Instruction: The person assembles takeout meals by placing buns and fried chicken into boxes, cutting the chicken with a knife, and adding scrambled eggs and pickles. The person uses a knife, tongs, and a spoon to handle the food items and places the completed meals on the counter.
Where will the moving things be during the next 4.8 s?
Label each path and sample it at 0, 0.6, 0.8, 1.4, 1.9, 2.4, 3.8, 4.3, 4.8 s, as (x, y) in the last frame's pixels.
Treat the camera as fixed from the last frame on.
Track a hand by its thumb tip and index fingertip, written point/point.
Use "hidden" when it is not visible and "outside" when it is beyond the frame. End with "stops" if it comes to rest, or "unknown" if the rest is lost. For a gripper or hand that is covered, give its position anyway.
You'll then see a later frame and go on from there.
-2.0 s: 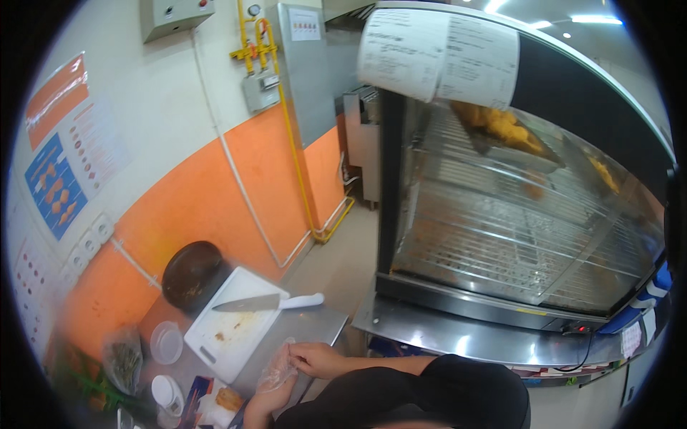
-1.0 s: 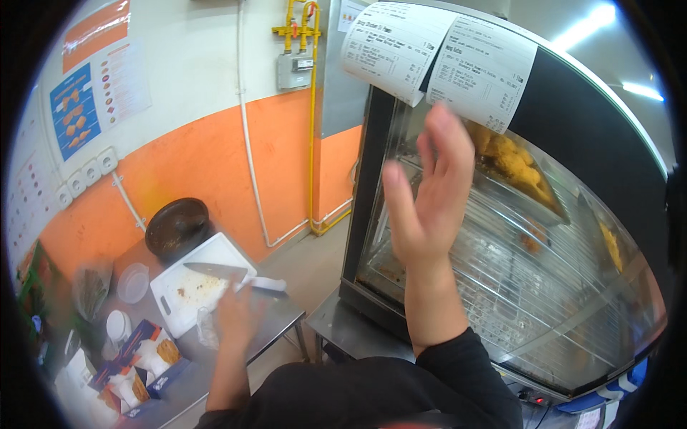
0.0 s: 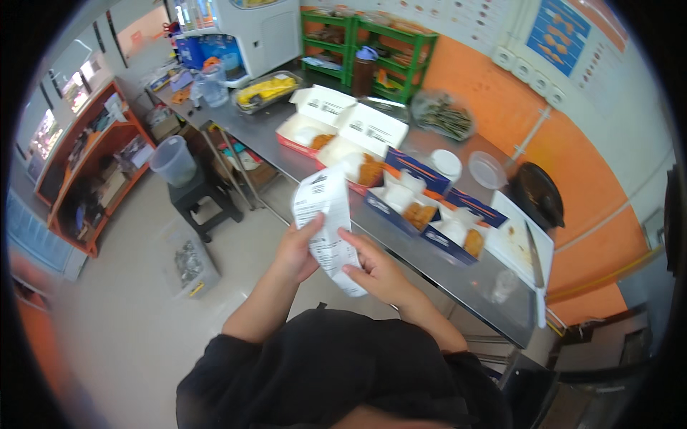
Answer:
printed order receipt: (327, 227) (174, 244) (154, 277) (143, 97) (190, 81) (194, 75) (187, 128) (157, 145) (168, 128)
left hand: (314, 213)/(331, 197) (174, 245)/(174, 233) (158, 281)/(146, 271) (125, 101)/(134, 86) (174, 79)/(184, 72) (183, 74)/(195, 66) (176, 125)/(185, 122) (152, 135)/(157, 145) (163, 119)/(167, 132)
right hand: (341, 269)/(335, 230) (368, 73)/(367, 67) (328, 94)/(328, 89) (425, 123)/(428, 121) (470, 148)/(473, 149) (513, 89)/(520, 88) (287, 63)/(296, 58) (351, 55)/(357, 53) (358, 42)/(366, 38)

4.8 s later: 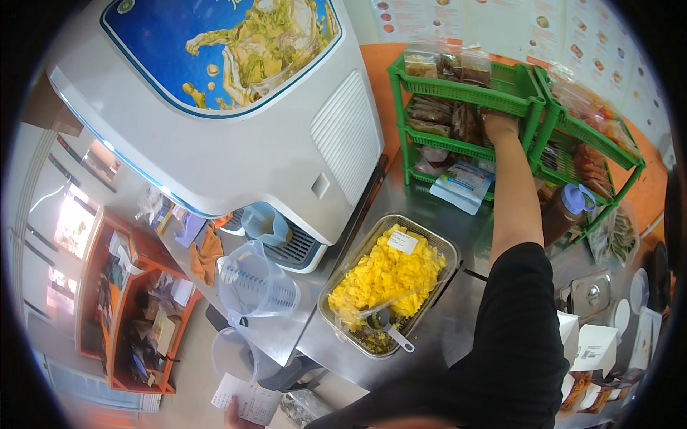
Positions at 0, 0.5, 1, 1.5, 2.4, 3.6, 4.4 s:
printed order receipt: (247, 399) (255, 398) outside outside hidden (524, 396) hidden
red and white meal box: (568, 359) (568, 359) (568, 359) (568, 359) (531, 372) (419, 366) (419, 366)
orange sauce packet: hidden (465, 128) (526, 374) (385, 378) stops
orange sauce packet: hidden hidden hidden (581, 362) (462, 363) stops
left hand: (229, 396)/(242, 389) (243, 409)/(241, 387) outside/(327, 427) outside (527, 406)/(532, 398) (444, 411)/(437, 413) outside/(565, 420)
right hand: (490, 111)/(493, 97) (479, 137)/(481, 135) (536, 367)/(536, 364) (570, 383)/(575, 378) unknown

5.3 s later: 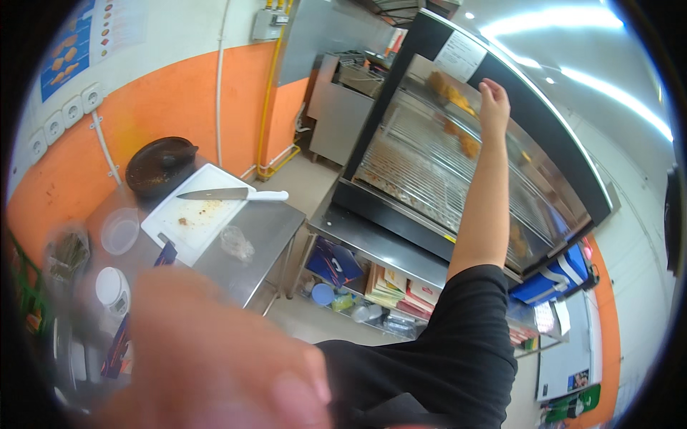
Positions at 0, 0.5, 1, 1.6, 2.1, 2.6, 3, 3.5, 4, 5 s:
printed order receipt: (459, 56) (461, 55) (239, 192) hidden hidden hidden hidden hidden hidden outside
green condiment packet: hidden hidden hidden hidden hidden hidden hidden hidden (71, 224) (128, 365)
right hand: (482, 84)/(482, 82) (478, 61)/(477, 65) (281, 192)/(280, 189) unknown

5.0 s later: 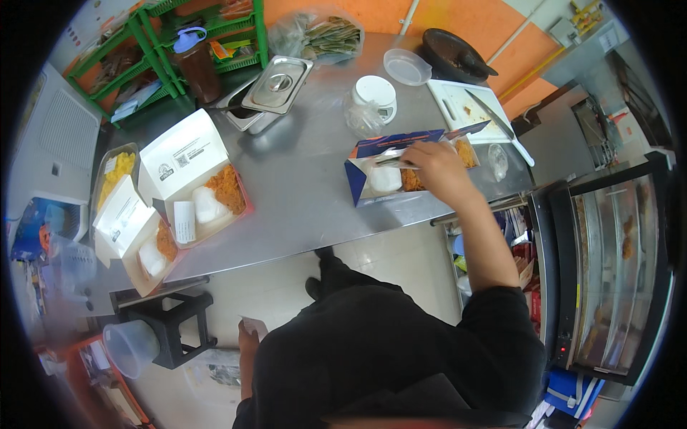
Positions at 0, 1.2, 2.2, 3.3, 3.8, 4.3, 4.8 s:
printed order receipt: (253, 327) (312, 179) (103, 346) hidden hidden hidden hidden
left hand: (253, 331)/(240, 319) (348, 180)/(334, 183) (117, 363)/(92, 351) (184, 386)/(169, 387) (191, 391)/(176, 390) (208, 406)/(190, 402) (207, 399)/(192, 397)
right hand: (417, 170)/(406, 159) (413, 184)/(402, 167) (227, 82)/(223, 78) (131, 10)/(135, 8) (125, 15)/(132, 10) (107, 45)/(108, 41) (100, 42)/(102, 39)

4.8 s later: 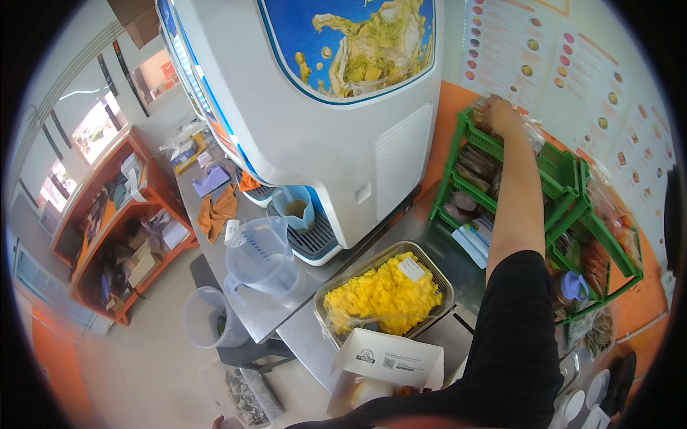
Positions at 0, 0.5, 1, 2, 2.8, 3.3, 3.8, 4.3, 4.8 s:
printed order receipt: hidden hidden hidden outside outside outside (356, 401) (317, 401) (286, 381)
red and white meal box: (386, 372) (386, 372) (386, 372) (386, 372) (386, 372) (386, 372) (381, 367) (337, 366) (307, 342)
red and white meal box: (459, 381) (459, 381) (459, 381) (459, 381) (459, 381) (459, 381) (463, 385) (422, 389) (387, 366)
steel tray of scrambled eggs: (384, 293) (384, 293) (384, 293) (384, 293) (384, 293) (384, 293) (384, 293) (384, 293) (399, 289)
dark sauce packet: (482, 114) (483, 116) (491, 98) outside outside outside hidden hidden hidden
left hand: (230, 425)/(220, 411) (228, 428)/(220, 414) (234, 427)/(227, 413) outside outside outside (350, 386)/(346, 381) (298, 378)/(313, 373) (268, 353)/(283, 349)
right hand: (489, 112)/(488, 109) (490, 114)/(490, 110) (498, 86)/(501, 84) outside outside outside (482, 408)/(489, 386) (440, 416)/(450, 395) (447, 352)/(443, 344)

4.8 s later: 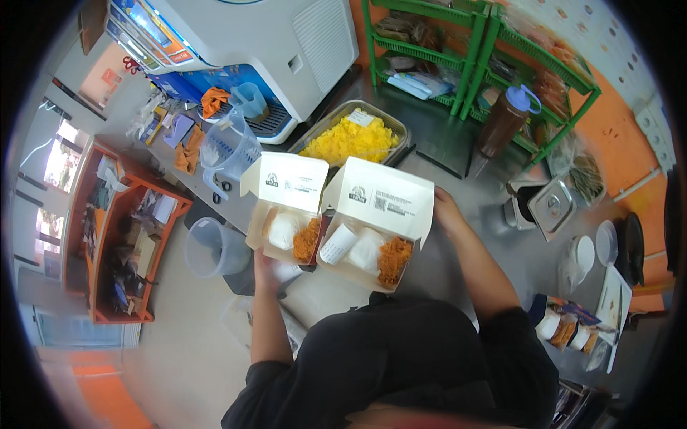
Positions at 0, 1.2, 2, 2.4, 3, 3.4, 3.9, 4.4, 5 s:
printed order receipt: (286, 272) (355, 292) (338, 280) (345, 291) (446, 291) (450, 279) (467, 276) stops
red and white meal box: (372, 225) (377, 226) (387, 224) (385, 229) stops
steel tray of scrambled eggs: (354, 137) (420, 161) (454, 194) stops
measuring spoon: hidden (441, 201) (441, 201) (470, 219) (494, 183) (470, 182) (458, 190) (455, 226) (470, 211)
left hand: (260, 246)/(275, 241) (353, 286)/(353, 288) (324, 253)/(331, 254) (327, 260)/(342, 266) (413, 283)/(402, 231) (435, 250)/(437, 248) (449, 249)/(452, 256) (448, 250)/(452, 260) (450, 241)/(452, 255)
right hand: (424, 194)/(418, 189) (462, 194)/(458, 189) (496, 239)/(489, 236) (475, 237)/(482, 231) (488, 206)/(483, 189) (486, 202)/(481, 188) (478, 211)/(470, 191) (478, 248)/(467, 227) (485, 220)/(472, 212)

